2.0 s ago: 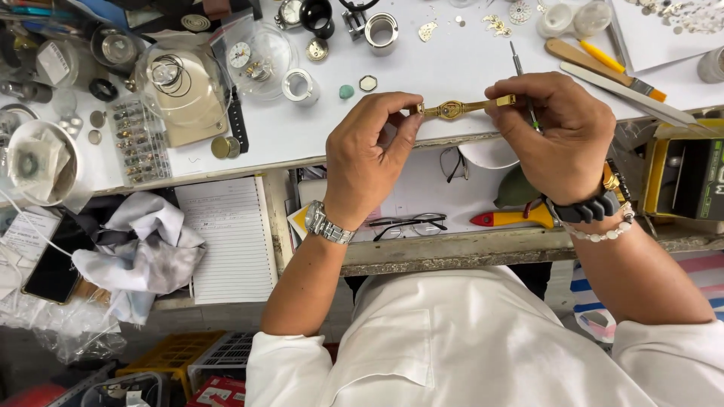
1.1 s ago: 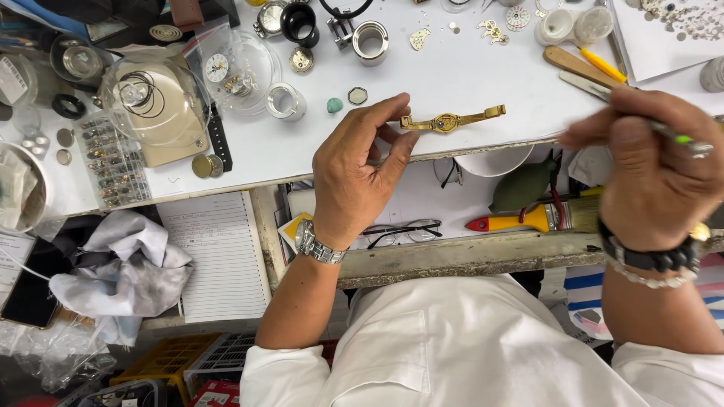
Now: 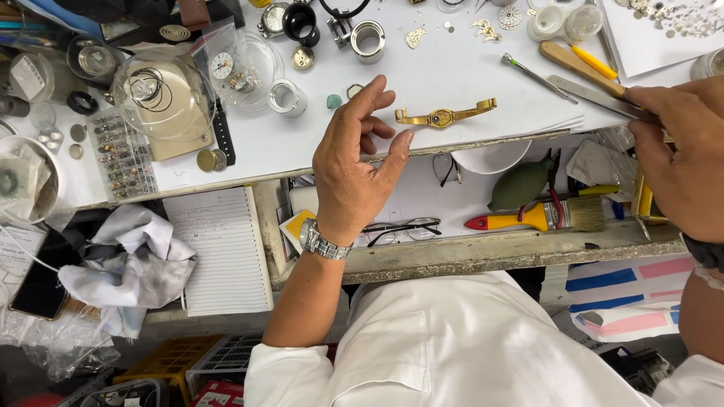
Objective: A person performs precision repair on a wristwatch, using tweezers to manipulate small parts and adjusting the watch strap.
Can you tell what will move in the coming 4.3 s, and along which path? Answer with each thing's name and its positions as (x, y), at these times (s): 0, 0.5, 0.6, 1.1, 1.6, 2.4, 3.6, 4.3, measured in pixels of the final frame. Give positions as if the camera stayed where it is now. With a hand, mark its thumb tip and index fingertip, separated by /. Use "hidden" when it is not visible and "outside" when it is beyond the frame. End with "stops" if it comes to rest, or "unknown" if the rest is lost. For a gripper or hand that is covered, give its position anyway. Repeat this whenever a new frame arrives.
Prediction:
steel tweezers: (611, 102) (614, 138) (615, 148) (534, 55) (495, 77) (490, 85) (508, 74) (570, 49)
left hand: (405, 132)/(379, 86) (408, 138)/(389, 128) (429, 147)/(419, 150) (429, 126)/(415, 120) (426, 125)/(415, 128) (425, 128)/(417, 128) (434, 126)/(424, 131) (424, 131)/(420, 123)

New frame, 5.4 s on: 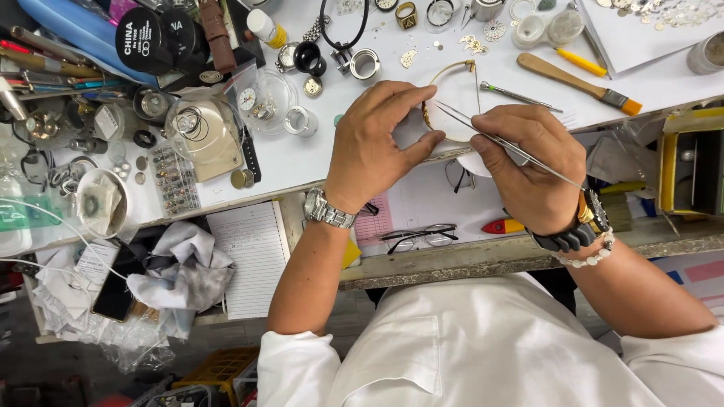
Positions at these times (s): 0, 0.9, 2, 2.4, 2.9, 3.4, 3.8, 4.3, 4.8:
gold bangle watch: (429, 111) (428, 109) (412, 234) (414, 216) (374, 236) (237, 21) (285, 20) (322, 15) (326, 24)
steel tweezers: (511, 147) (516, 147) (488, 219) (463, 215) (484, 221) stops
left hand: (440, 131)/(432, 91) (439, 132)/(434, 89) (388, 237)/(389, 234) (397, 221)/(395, 220) (350, 247)/(343, 241) (213, 42)/(209, 41) (263, 31)/(260, 32) (293, 20)/(299, 24) (297, 28)/(304, 27)
right hand: (477, 135)/(482, 123) (482, 133)/(483, 127) (453, 220)/(445, 211) (444, 216)/(434, 216) (463, 214)/(453, 214) stops

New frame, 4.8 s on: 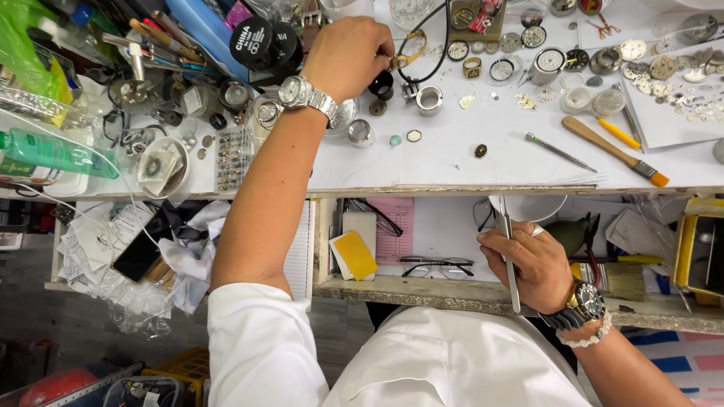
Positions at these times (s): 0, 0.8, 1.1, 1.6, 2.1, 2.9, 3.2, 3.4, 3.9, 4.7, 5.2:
steel tweezers: (508, 253) (549, 185) (553, 187) (551, 190) (547, 185) (487, 169) (505, 167) (526, 157) (513, 160) (510, 168) (491, 161)
oval watch movement with black dial: (481, 150) (481, 150) (481, 150) (476, 146) (458, 151) (438, 152) (441, 153) (443, 153) (447, 153) (457, 149) (459, 152)
small octagonal watch case back: (414, 136) (416, 131) hidden hidden hidden hidden (438, 132) stops
left hand: (380, 56)/(385, 57) (412, 129)/(415, 116) (455, 140)/(458, 119) (470, 148)/(500, 113) (450, 158)/(473, 117) (429, 147)/(454, 127) (421, 160)/(427, 159) (409, 153)/(427, 161) (448, 165)/(458, 135) (454, 160)/(454, 116) (459, 165)/(454, 111)
right hand: (486, 247)/(484, 241) (532, 174)/(531, 154) (533, 173)/(541, 160) (536, 175)/(536, 163) (522, 168)/(525, 157) (460, 167)/(465, 158) (474, 154)/(475, 153) (486, 145)/(494, 143) (483, 150)/(481, 145) (483, 152)/(475, 147) (479, 159)/(483, 154)

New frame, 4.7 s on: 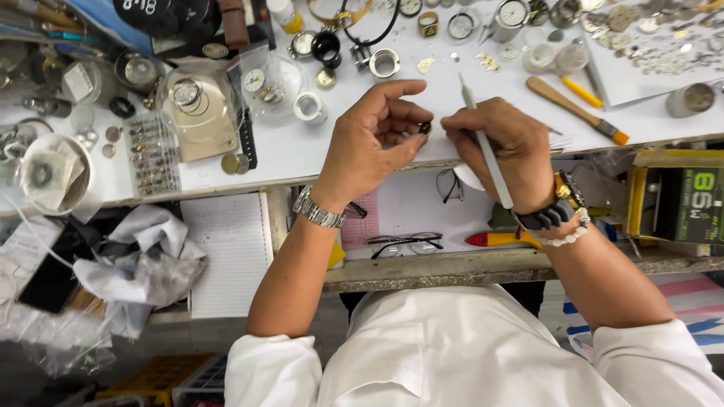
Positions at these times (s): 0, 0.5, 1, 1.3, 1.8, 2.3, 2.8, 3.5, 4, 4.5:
steel tweezers: (484, 144) (463, 137) (461, 139) (460, 142) (460, 142) (473, 137) (481, 149) (478, 151) (491, 141) (535, 136)
oval watch movement with black dial: (425, 127) (429, 129) (431, 130) (430, 130) (431, 131) (429, 133) (435, 138) (436, 138) (434, 133) (437, 121)
left hand: (424, 139)/(420, 88) (429, 145)/(419, 83) (430, 144)/(421, 85) (430, 144)/(422, 83) (430, 144)/(423, 85) (431, 146)/(417, 84) (436, 149)/(424, 94) (437, 149)/(428, 96) (439, 145)/(430, 93) (437, 133)/(431, 82)
right hand: (453, 128)/(446, 123) (449, 136)/(455, 130) (458, 143)/(451, 134) (442, 140)/(449, 136) (441, 142)/(450, 136) (453, 133)/(460, 120) (450, 137)/(461, 135) (451, 141)/(458, 148) (463, 130)/(471, 125) (508, 115)/(515, 100)

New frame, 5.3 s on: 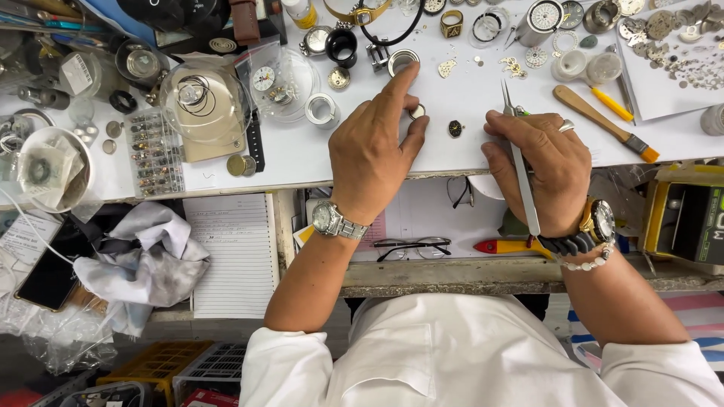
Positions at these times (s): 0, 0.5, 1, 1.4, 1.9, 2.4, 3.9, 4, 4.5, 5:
steel tweezers: (519, 162) (482, 144) (477, 140) (576, 155) (683, 172) (591, 124) (569, 126) stops
left hand: (421, 110)/(413, 70) (414, 119)/(412, 80) (413, 120)/(411, 84) (408, 117)/(408, 84) (409, 121)/(417, 91) (420, 123)/(412, 122) (458, 160)/(426, 158) (458, 160)/(426, 158) (456, 155)/(426, 155) (456, 152)/(426, 152)
right hand: (487, 142)/(492, 122) (456, 136)/(462, 107) (453, 131)/(461, 105) (562, 124)/(568, 111) (642, 147)/(641, 114) (564, 127)/(575, 117) (487, 153)/(491, 155) stops

